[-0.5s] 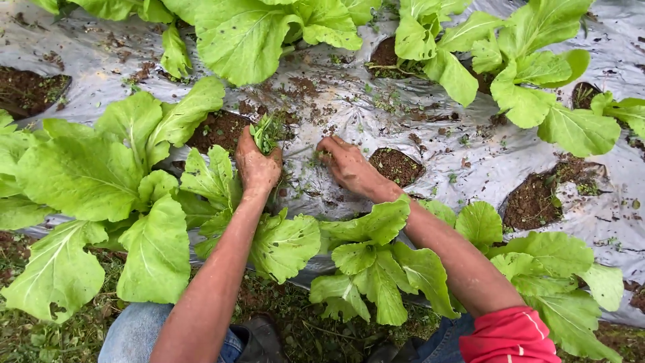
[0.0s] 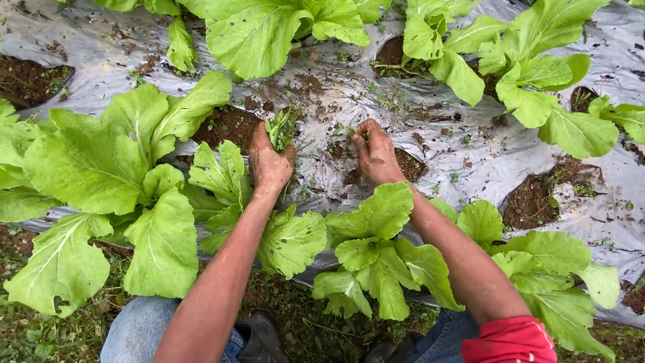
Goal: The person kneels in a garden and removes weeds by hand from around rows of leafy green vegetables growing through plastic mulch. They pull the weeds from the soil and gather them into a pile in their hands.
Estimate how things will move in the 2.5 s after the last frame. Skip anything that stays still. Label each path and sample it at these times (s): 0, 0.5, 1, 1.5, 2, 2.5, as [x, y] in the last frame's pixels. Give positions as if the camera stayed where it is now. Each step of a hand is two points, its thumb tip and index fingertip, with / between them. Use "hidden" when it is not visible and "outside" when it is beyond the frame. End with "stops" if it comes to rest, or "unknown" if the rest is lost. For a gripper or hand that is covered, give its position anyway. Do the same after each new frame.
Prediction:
bunch of green weeds: [281, 130] [314, 142] [323, 143] [322, 143] [384, 146] [504, 170]
left hand: [288, 150]/[265, 126] [315, 160]/[302, 133] [322, 162]/[313, 137] [323, 162]/[313, 137] [389, 165]/[388, 141] [496, 187]/[497, 157]
right hand: [354, 139]/[354, 138] [343, 155]/[342, 150] [389, 103]/[392, 95] [411, 104]/[414, 100] [577, 174]/[572, 172] [594, 192]/[593, 190]

